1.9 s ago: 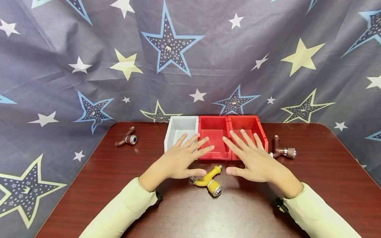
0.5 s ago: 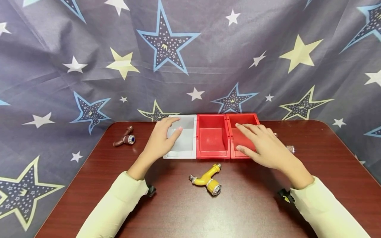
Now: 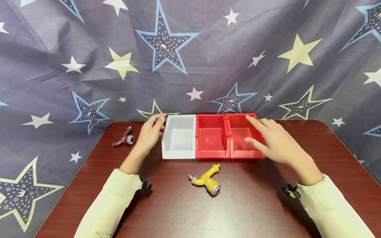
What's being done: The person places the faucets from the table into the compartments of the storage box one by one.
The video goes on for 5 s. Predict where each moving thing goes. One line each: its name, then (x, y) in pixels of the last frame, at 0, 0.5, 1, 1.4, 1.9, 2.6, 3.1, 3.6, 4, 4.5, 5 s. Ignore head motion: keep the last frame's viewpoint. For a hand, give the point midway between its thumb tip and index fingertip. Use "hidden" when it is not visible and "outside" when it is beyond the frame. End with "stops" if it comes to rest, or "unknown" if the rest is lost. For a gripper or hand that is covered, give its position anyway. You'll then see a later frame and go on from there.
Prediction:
brown faucet: (279, 149) (279, 149) (279, 149) (279, 149) (279, 149) (279, 149) (276, 147) (274, 147) (279, 144) (286, 136) (280, 122)
left hand: (161, 116) (158, 120) (161, 128) stops
right hand: (241, 129) (255, 125) (270, 126) (274, 132) (281, 141) (280, 148) (279, 151) (281, 153) (284, 151) (289, 144) (283, 132)

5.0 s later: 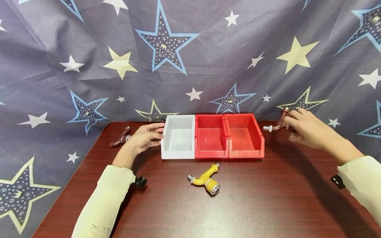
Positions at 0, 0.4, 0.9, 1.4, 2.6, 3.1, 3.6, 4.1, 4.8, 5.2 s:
brown faucet: (282, 122) (272, 118) (255, 121) (244, 127) (238, 134) (237, 136) stops
right hand: (281, 132) (273, 127) (259, 125) (247, 129) (237, 134) (236, 134) (235, 136) (237, 135) (237, 130) (235, 130)

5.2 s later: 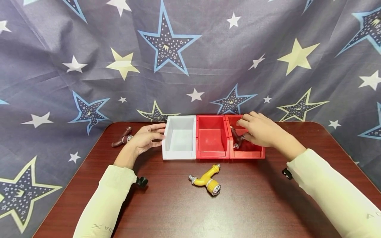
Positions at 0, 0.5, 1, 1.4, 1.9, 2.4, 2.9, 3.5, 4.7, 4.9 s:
right hand: (236, 130) (228, 136) (223, 143) (219, 152) (213, 164) (208, 176) (205, 185) (206, 188) (208, 180) (208, 179)

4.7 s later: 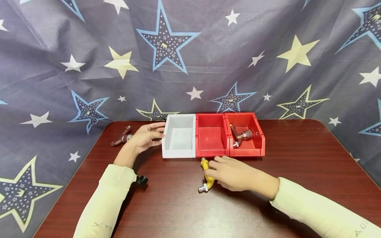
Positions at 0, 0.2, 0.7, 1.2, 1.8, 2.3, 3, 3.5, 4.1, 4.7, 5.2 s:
yellow faucet: (208, 177) (209, 177) (209, 177) (210, 177) (211, 164) (211, 144) (209, 131) (208, 132) (207, 137) stops
right hand: (208, 179) (208, 178) (211, 178) (211, 178) (209, 167) (210, 152) (206, 137) (205, 136) (204, 137) stops

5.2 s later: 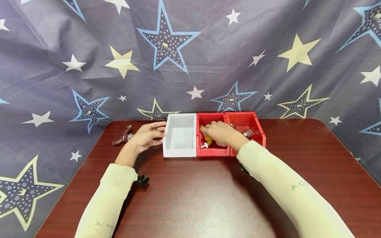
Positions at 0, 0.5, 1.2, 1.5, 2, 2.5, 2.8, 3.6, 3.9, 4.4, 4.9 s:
right hand: (203, 136) (203, 137) (206, 134) (206, 130) (211, 125) (223, 118) (233, 116) (255, 113) (256, 118) (255, 123) (254, 125)

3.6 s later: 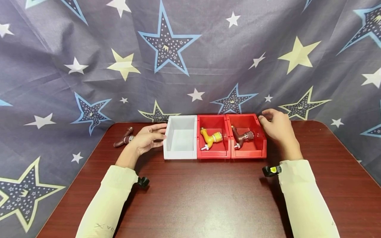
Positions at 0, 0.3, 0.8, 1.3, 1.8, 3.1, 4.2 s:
left hand: (162, 130) (162, 130) (162, 130) (162, 130) (163, 130) (153, 124) (142, 130)
right hand: (256, 115) (256, 120) (256, 125) stops

